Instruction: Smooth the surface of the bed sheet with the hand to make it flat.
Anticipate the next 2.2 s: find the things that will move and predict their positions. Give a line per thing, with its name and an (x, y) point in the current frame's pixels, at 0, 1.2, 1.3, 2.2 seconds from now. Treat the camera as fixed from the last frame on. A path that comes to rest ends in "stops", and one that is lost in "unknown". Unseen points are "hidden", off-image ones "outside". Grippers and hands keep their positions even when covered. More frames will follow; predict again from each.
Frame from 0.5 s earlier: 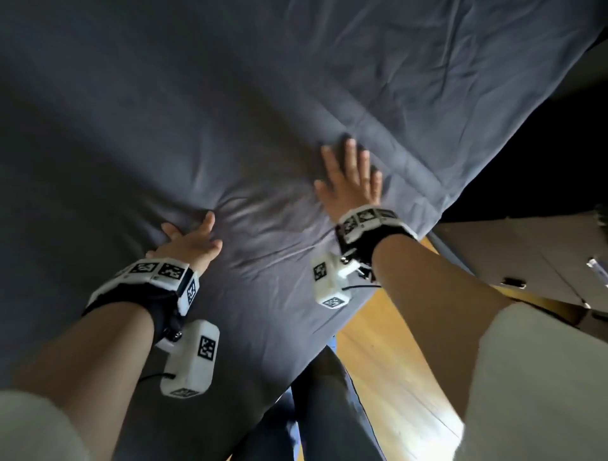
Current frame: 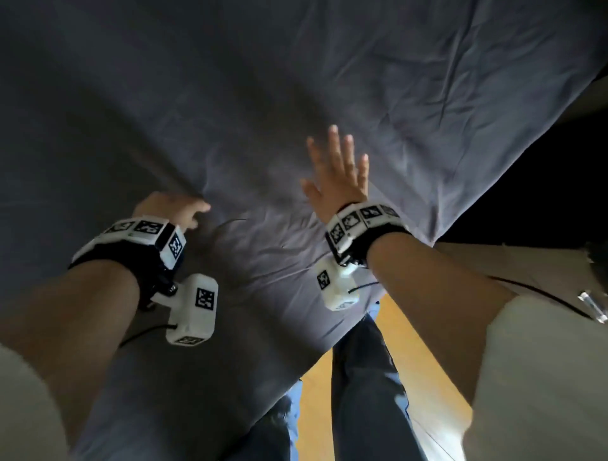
dark gray bed sheet: (247, 181) (363, 82) (371, 76) (243, 204)

